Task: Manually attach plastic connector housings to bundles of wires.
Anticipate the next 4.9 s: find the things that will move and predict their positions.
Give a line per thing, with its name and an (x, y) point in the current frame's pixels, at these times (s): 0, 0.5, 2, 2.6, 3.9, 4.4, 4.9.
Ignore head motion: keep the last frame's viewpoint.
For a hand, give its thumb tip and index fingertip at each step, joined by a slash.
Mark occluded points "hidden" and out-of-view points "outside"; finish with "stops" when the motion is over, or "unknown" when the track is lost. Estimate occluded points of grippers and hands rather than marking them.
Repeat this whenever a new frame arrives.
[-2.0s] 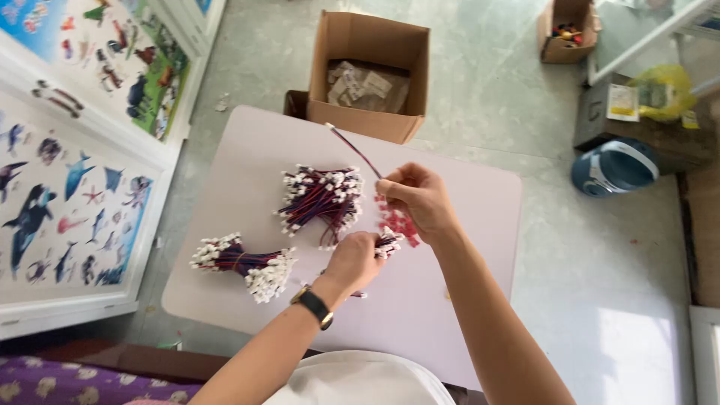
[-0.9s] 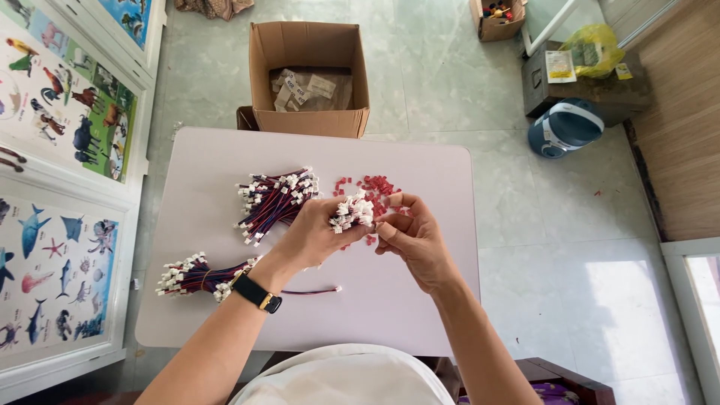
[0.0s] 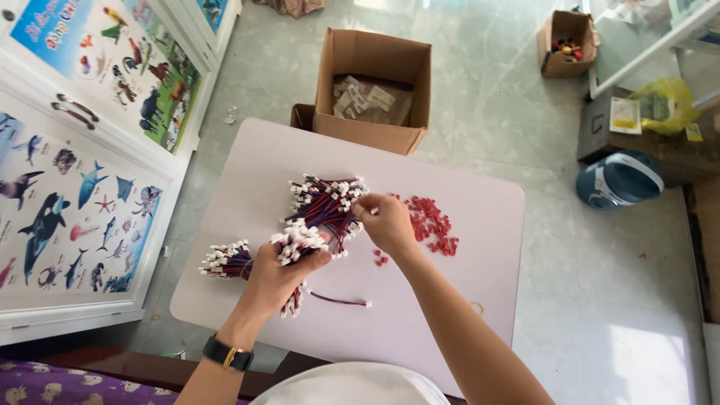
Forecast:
untied bundle of red and blue wires with white connectors: (297, 253) (308, 257) (389, 240) (379, 239) (377, 243) (376, 232) (394, 252)
single red and blue wire with white ends: hidden hidden hidden hidden (389, 165) (428, 252) hidden
left hand: (332, 255)/(325, 260) (331, 270)/(322, 277) (421, 254)/(394, 259) (396, 254)/(378, 258) (382, 248)/(382, 243) (395, 235)/(387, 244) (432, 261)/(396, 271)
right hand: (355, 212)/(355, 206) (334, 188)/(334, 187) (419, 254)/(417, 240) (405, 239)/(396, 246) (417, 193)/(420, 176) (456, 254)/(451, 254) (419, 257)/(413, 258)

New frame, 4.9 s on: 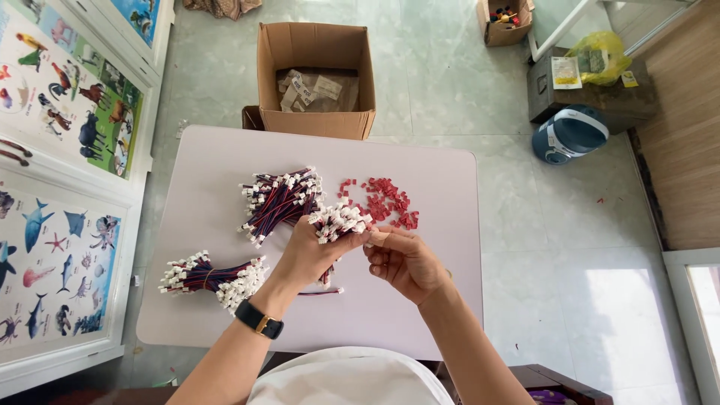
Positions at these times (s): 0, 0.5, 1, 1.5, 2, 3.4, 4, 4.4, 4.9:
untied bundle of red and blue wires with white connectors: (335, 230) (341, 226) (336, 224) (256, 247) (318, 244) (327, 221) (241, 272) (272, 249) (351, 219)
left hand: (375, 231)/(340, 248) (366, 240)/(337, 248) (359, 237)/(342, 241) (292, 244)/(278, 261) (332, 248)/(323, 252) (352, 226)/(345, 230) (285, 258)/(251, 294) (291, 259)/(273, 271) (352, 228)/(346, 229)
right hand: (374, 233)/(370, 235) (380, 227)/(381, 221) (370, 222)/(363, 224) (306, 207)/(308, 207) (280, 186)/(281, 181) (361, 216)/(356, 225) (316, 217)/(313, 211) (322, 188)/(319, 185) (461, 198)/(463, 186)

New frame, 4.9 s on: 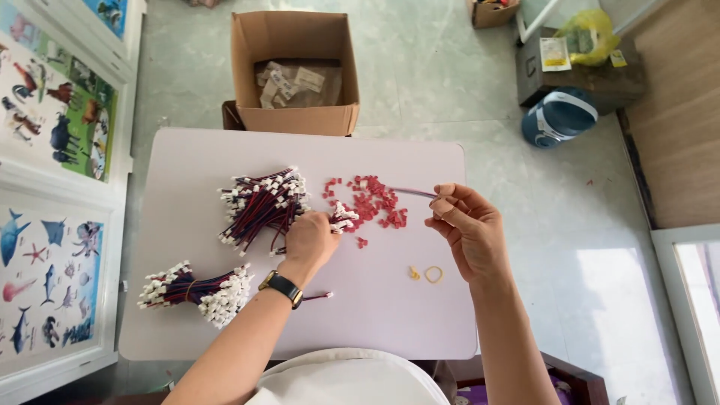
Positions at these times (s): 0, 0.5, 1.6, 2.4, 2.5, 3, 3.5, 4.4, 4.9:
untied bundle of red and blue wires with white connectors: (331, 223) (353, 240) (370, 235) (350, 242) (348, 240) (286, 270) (233, 282) (346, 247) (358, 244)
single red and blue wire with white ends: (409, 192) (414, 233) (362, 268) hidden hidden hidden hidden hidden hidden
single red and blue wire with white ends: hidden hidden hidden hidden hidden hidden (285, 227) (414, 196) hidden
left hand: (332, 232)/(326, 233) (355, 246)/(355, 242) (390, 244)/(374, 243) (370, 251)/(351, 260) (367, 250)/(348, 259) (304, 281)/(292, 281) (256, 285)/(249, 301) (348, 257)/(344, 251) (372, 256)/(366, 249)
right hand: (437, 201)/(440, 188) (449, 210)/(444, 211) (388, 241)/(380, 247) (378, 243)/(375, 245) (375, 239)/(370, 243) (321, 260)/(319, 263) (276, 207)/(291, 203) (447, 176)/(447, 169) (381, 246)/(380, 246)

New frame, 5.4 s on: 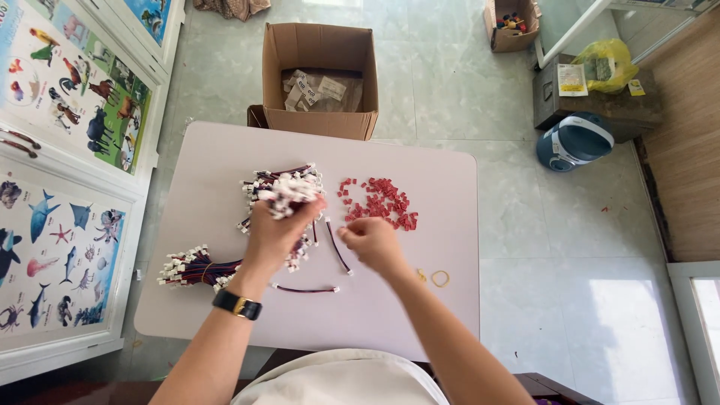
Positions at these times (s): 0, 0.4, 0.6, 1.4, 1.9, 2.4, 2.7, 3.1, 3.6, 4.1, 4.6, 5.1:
untied bundle of red and blue wires with white connectors: (290, 208) (278, 238) (281, 238) (323, 239) (313, 234) (309, 243) (304, 251) (303, 296) (308, 300) stops
single red and blue wire with white ends: (338, 247) (323, 236) (324, 238) hidden hidden hidden hidden hidden hidden hidden hidden hidden
single red and blue wire with white ends: hidden hidden hidden hidden hidden hidden hidden hidden (313, 209) (392, 198) (343, 243) (371, 237)
left hand: (330, 199)/(307, 227) (303, 220)/(290, 243) (304, 224)/(291, 240) (335, 244)/(325, 239) (326, 241)/(309, 249) (325, 245)/(318, 247) (317, 256)/(306, 261) (304, 299)/(317, 270) (294, 308)/(317, 265) (324, 224)/(319, 227) (339, 208)/(338, 196) (386, 245)/(390, 234)
right hand: (341, 235)/(346, 237) (334, 251)/(342, 250) (332, 249)/(340, 252) (351, 221)/(347, 237) (339, 223)/(337, 235) (331, 230)/(331, 240) (323, 240)/(324, 252) (331, 211)/(331, 222) (307, 188)/(301, 166) (420, 183)/(424, 173) (370, 224)/(367, 231) (393, 238)/(383, 241)

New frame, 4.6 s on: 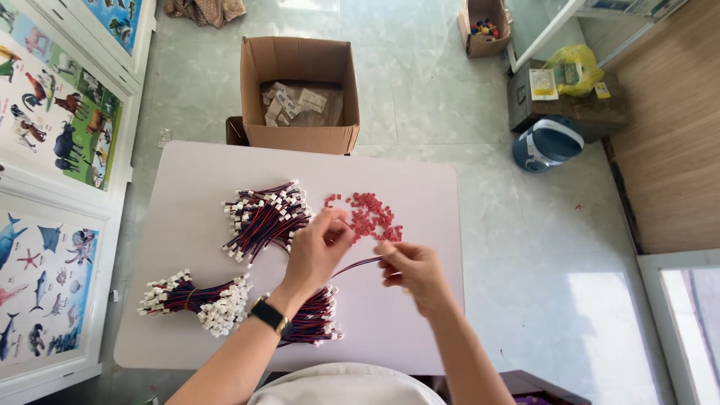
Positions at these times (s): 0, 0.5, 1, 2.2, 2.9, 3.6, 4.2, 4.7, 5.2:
single red and blue wire with white ends: (356, 264) (388, 261) (410, 272) hidden hidden hidden hidden hidden hidden
single red and blue wire with white ends: hidden hidden hidden hidden (387, 269) (390, 274) (405, 291) (437, 279) (444, 268)
left hand: (351, 231)/(349, 219) (405, 269)/(407, 258) (432, 274)/(436, 268) (302, 239)/(301, 240) (356, 253)/(356, 251) (368, 226)/(364, 226) (383, 244)/(383, 244) (446, 257)/(439, 260) (458, 269)/(463, 259)
right hand: (383, 245)/(378, 251) (408, 259)/(398, 263) (429, 262)/(421, 268) (361, 233)/(357, 222) (420, 262)/(411, 248) (421, 270)/(416, 268) (435, 287)/(428, 284) (457, 266)/(449, 269) (455, 256)/(446, 264)

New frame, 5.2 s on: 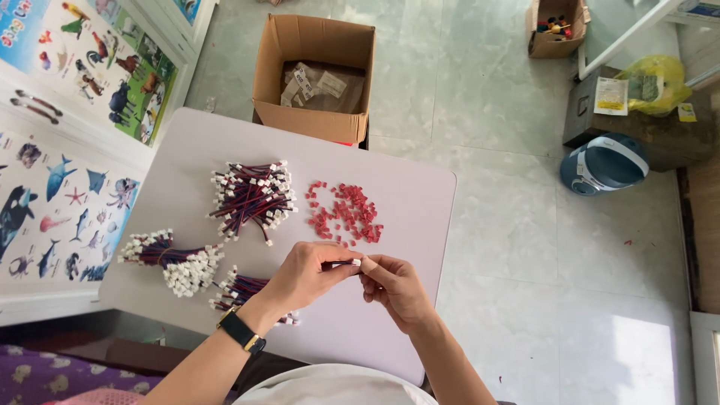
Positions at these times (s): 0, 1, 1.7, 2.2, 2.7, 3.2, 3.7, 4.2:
single red and blue wire with white ends: (343, 268) (237, 255) hidden hidden hidden hidden hidden hidden
single red and blue wire with white ends: hidden hidden hidden (282, 272) (278, 261) (261, 256) (254, 249) hidden
left hand: (352, 272)/(360, 263) (243, 258)/(251, 252) (205, 202)/(208, 195) (289, 248)/(289, 247) (280, 252)/(279, 249) (259, 257)/(263, 248) (259, 254)/(262, 251) (249, 260)/(249, 255)
right hand: (363, 259)/(356, 266) (266, 250)/(264, 256) (281, 224)/(285, 224) (314, 262)/(319, 261) (298, 257)/(301, 256) (282, 257)/(297, 238) (271, 247)/(275, 255) (272, 253)/(271, 257)

